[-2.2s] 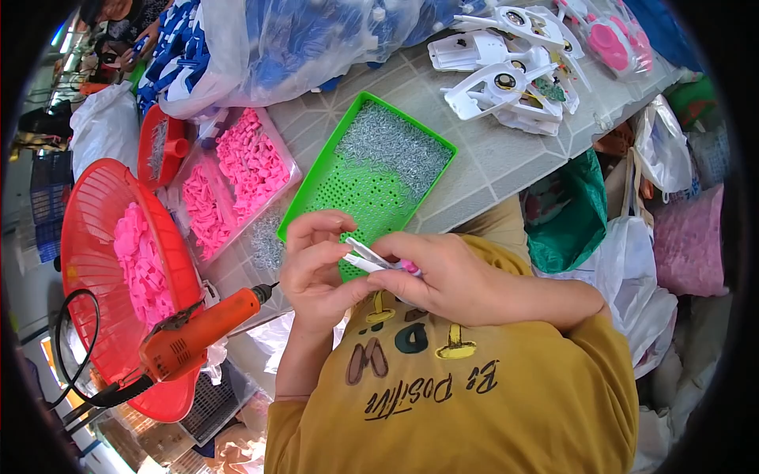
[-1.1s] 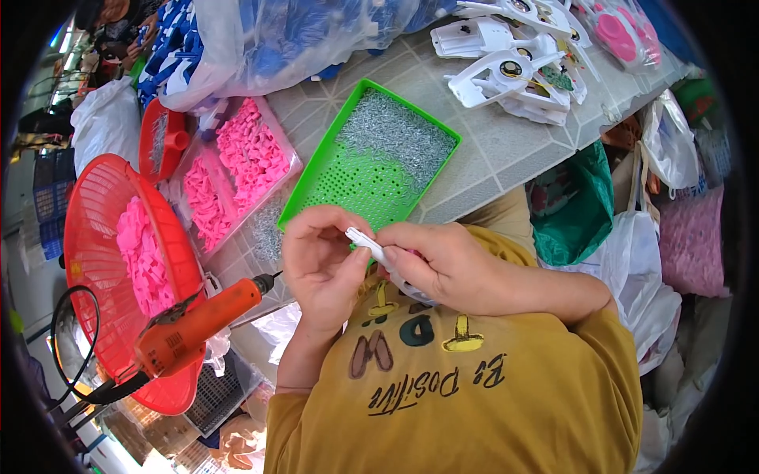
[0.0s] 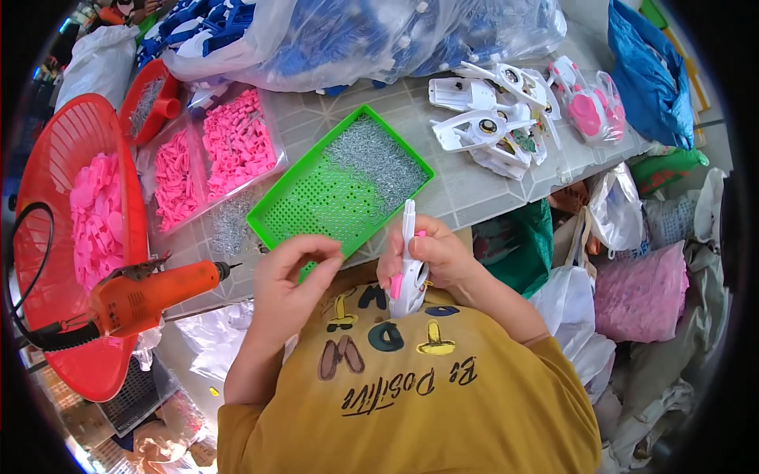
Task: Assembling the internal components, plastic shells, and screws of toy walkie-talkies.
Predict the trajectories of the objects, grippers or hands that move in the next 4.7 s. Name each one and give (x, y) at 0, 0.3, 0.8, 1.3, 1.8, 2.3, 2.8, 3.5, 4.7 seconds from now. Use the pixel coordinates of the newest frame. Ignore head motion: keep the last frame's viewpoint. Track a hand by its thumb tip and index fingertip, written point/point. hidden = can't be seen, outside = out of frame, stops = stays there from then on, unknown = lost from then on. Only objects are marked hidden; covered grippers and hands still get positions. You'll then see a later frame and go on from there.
white toy walkie-talkie body: (409, 282) (393, 267) (382, 255) (388, 259) (388, 271) (384, 276) (385, 281) (392, 187) (371, 146)
small pink antenna cap: hidden hidden hidden hidden hidden (346, 196) (346, 210) (395, 89) (382, 51)
left hand: (331, 264)/(327, 237) (254, 203)/(231, 179) (231, 133)/(235, 129) (242, 105)/(245, 97) (303, 154)/(305, 142) (335, 196)/(341, 185) (339, 212)/(345, 200) (372, 222)/(394, 204) (369, 203)/(341, 142)
right hand: (405, 241)/(387, 249) (378, 214)/(365, 220) (360, 198)/(354, 206) (366, 205)/(358, 214) (362, 228)/(343, 204) (354, 236)/(337, 212) (355, 241)/(340, 221) (416, 149)/(385, 133) (356, 168)/(371, 106)

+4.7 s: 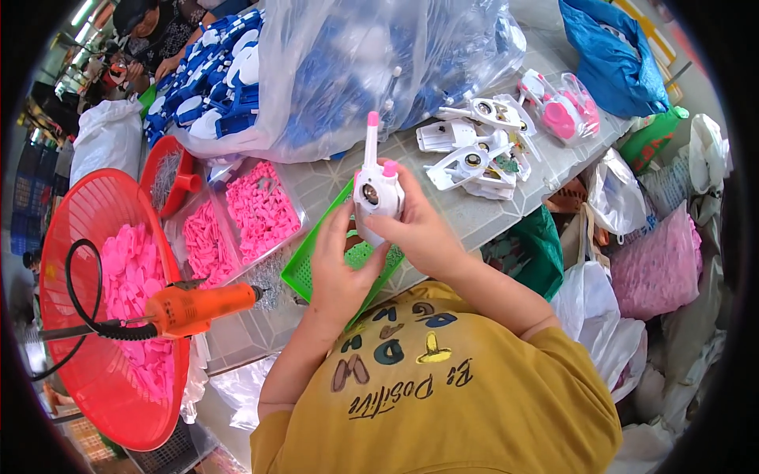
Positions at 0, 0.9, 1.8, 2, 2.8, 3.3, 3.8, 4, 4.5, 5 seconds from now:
white toy walkie-talkie body: (377, 199) (355, 202) (370, 219) (379, 210) (370, 208) (356, 215) (376, 209) (377, 205) (367, 244) (368, 245)
small pink antenna cap: (372, 118) (334, 117) (358, 132) (376, 121) (370, 137) (359, 123) (414, 128) (409, 122) (311, 259) (288, 233)
pink plastic front cover: hidden hidden hidden hidden (361, 231) (342, 221) (362, 204) (360, 203) (378, 230) (376, 232)
left hand: (383, 246)/(352, 200) (352, 351)/(360, 337) (154, 282)/(145, 264) (132, 330)/(116, 305) (382, 250)/(340, 208) (380, 246)/(334, 195) (369, 248)/(342, 217) (369, 246)/(343, 213) (369, 259)/(348, 221) (362, 267)/(348, 231)
right hand: (369, 219)/(372, 166) (361, 169)/(335, 166) (379, 187)/(351, 185) (389, 188)/(362, 176) (390, 186)/(358, 180) (367, 218)/(348, 174) (396, 209)/(366, 179) (395, 215)/(371, 175) (381, 264)/(368, 217) (371, 269)/(366, 226)

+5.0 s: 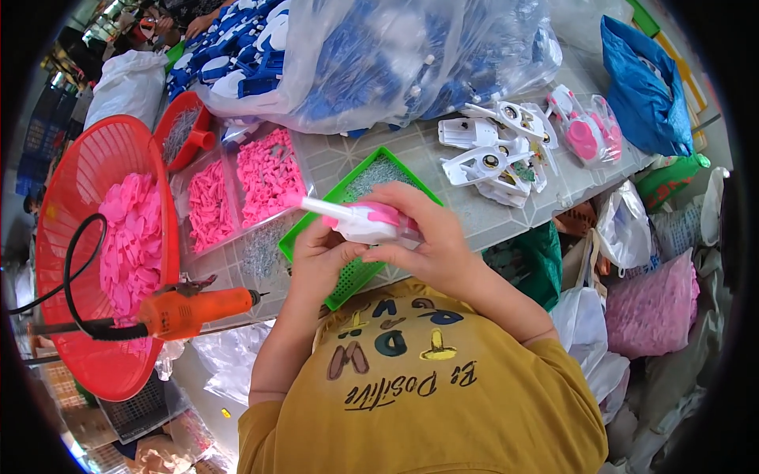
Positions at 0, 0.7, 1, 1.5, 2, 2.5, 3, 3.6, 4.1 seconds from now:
white toy walkie-talkie body: (372, 225) (368, 225) (395, 217) (363, 234) (370, 221) (387, 204) (375, 211) (369, 218) (371, 221)
small pink antenna cap: (293, 200) (300, 192) (374, 131) (333, 160) (349, 145) (374, 134) (350, 144) (336, 154) (334, 155)
orange electric screwdriver: (196, 309) (196, 309) (196, 309) (209, 314) (243, 295) (256, 240) (260, 235) (233, 233) (259, 207)
left hand: (362, 248)/(354, 209) (365, 247)/(358, 209) (366, 273)/(348, 231) (253, 319)/(221, 263) (313, 291)/(284, 254) (315, 228)/(297, 211) (313, 225)/(297, 207) (294, 206)/(266, 179) (333, 188)/(309, 170)
right hand: (371, 250)/(374, 205) (375, 245)/(377, 205) (395, 215)/(396, 180) (357, 214)/(345, 207) (361, 200)/(360, 190) (381, 183)/(376, 176) (362, 195)/(359, 185) (355, 208)/(352, 199) (352, 211)/(351, 201)

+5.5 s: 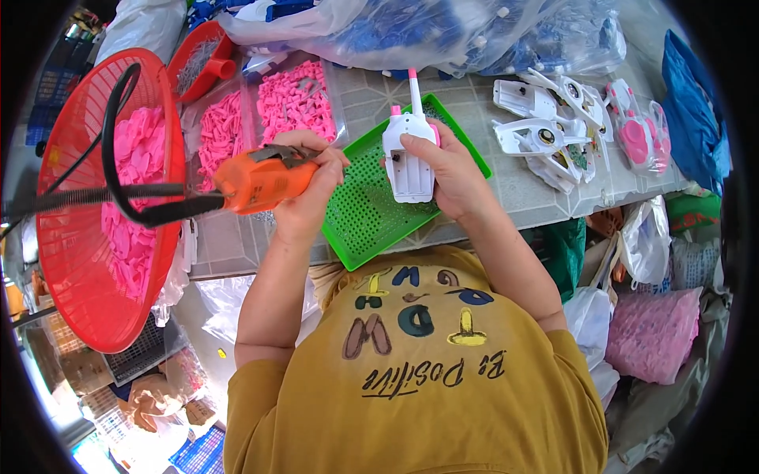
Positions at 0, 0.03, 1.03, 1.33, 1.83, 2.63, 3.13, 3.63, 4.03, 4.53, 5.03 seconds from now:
white toy walkie-talkie body: (410, 158) (410, 157) (410, 158) (411, 157) (412, 158) (408, 158) (409, 158) (408, 159) (411, 151) (412, 138) (413, 145)
orange electric screwdriver: (268, 179) (266, 182) (289, 192) (283, 192) (299, 189) (259, 187) (268, 188) (276, 214) (309, 190) (325, 193) (292, 187)
left hand: (332, 163)/(313, 141) (331, 164)/(313, 143) (390, 173)/(375, 151) (386, 170)/(365, 142) (396, 174)/(386, 161) (326, 171)/(311, 148) (333, 170)/(316, 149) (388, 184)/(361, 152) (409, 179)/(393, 143) (420, 176)/(406, 153) (416, 175)/(400, 156)
right hand: (405, 136)/(400, 120) (405, 136)/(399, 121) (404, 133)/(401, 123) (404, 133)/(401, 124) (404, 134)/(402, 123) (408, 133)/(403, 120) (410, 131)/(399, 122) (411, 129)/(397, 124) (411, 130)/(396, 126) (411, 131)/(397, 124) (419, 121)/(401, 113)

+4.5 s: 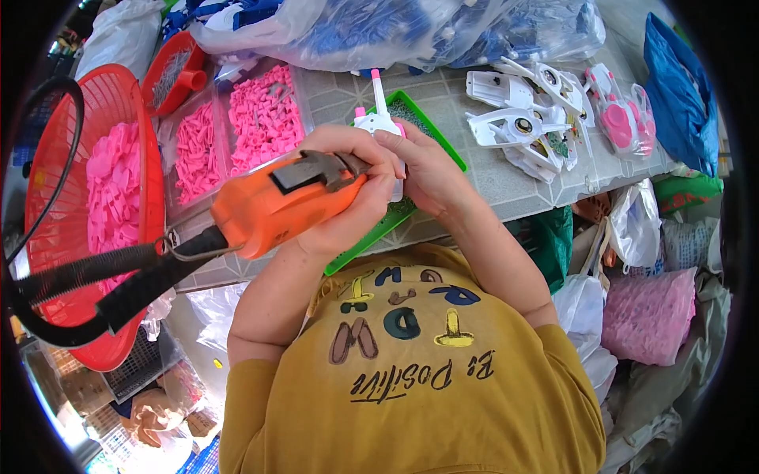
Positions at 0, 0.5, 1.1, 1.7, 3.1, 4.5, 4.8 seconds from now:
white toy walkie-talkie body: (382, 136) (384, 144) (439, 136) (474, 129) (492, 154) (508, 255) hidden
small pink antenna cap: (375, 73) (387, 64) (483, 55) (522, 42) (577, 144) hidden hidden
pink plastic front cover: hidden hidden (461, 142) (486, 148) (497, 175) hidden hidden
orange electric screwdriver: (288, 201) (252, 199) (200, 282) (192, 255) stops
left hand: (386, 176)/(369, 154) (378, 176)/(360, 157) (151, 294)/(176, 249) (320, 255)/(315, 245) (431, 185)/(446, 153) (414, 214)/(420, 200) (413, 216)/(416, 202)
right hand: (379, 129)/(367, 123) (388, 118)/(370, 111) (458, 153)/(449, 89) (507, 116)/(483, 88) (495, 179)/(515, 124) (526, 254)/(522, 258) (609, 174)/(613, 171)

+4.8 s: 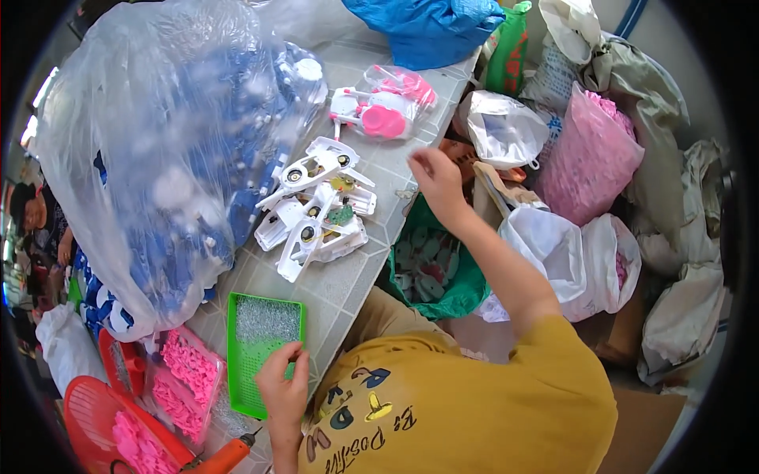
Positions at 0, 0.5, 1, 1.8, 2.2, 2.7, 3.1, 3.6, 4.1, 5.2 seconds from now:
orange electric screwdriver: (225, 457) (225, 457) (225, 457) (225, 457) (225, 457) (225, 457) (225, 457) (225, 457) (205, 463) (194, 446)
pink and white toy walkie-talkie: (384, 120) (376, 117) (386, 91) (286, 305) (294, 307) (295, 312) (287, 322) (293, 313) (280, 316) (254, 332)
left hand: (303, 356)/(296, 347) (308, 363)/(302, 356) (309, 362)/(303, 353) (296, 345)/(278, 323) (301, 345)/(286, 324) (308, 348)/(289, 332) (315, 379)/(294, 369) (255, 463)/(252, 458) (215, 458)/(189, 431) outside/(191, 399)
right hand: (412, 163)/(414, 156) (377, 128)/(380, 101) (386, 94)/(390, 74) (286, 309)/(282, 275) (289, 314)/(290, 279) (297, 310)/(291, 281) (288, 291)/(266, 290) (291, 268)/(260, 294) (276, 294)/(257, 296) (250, 328)/(236, 313)

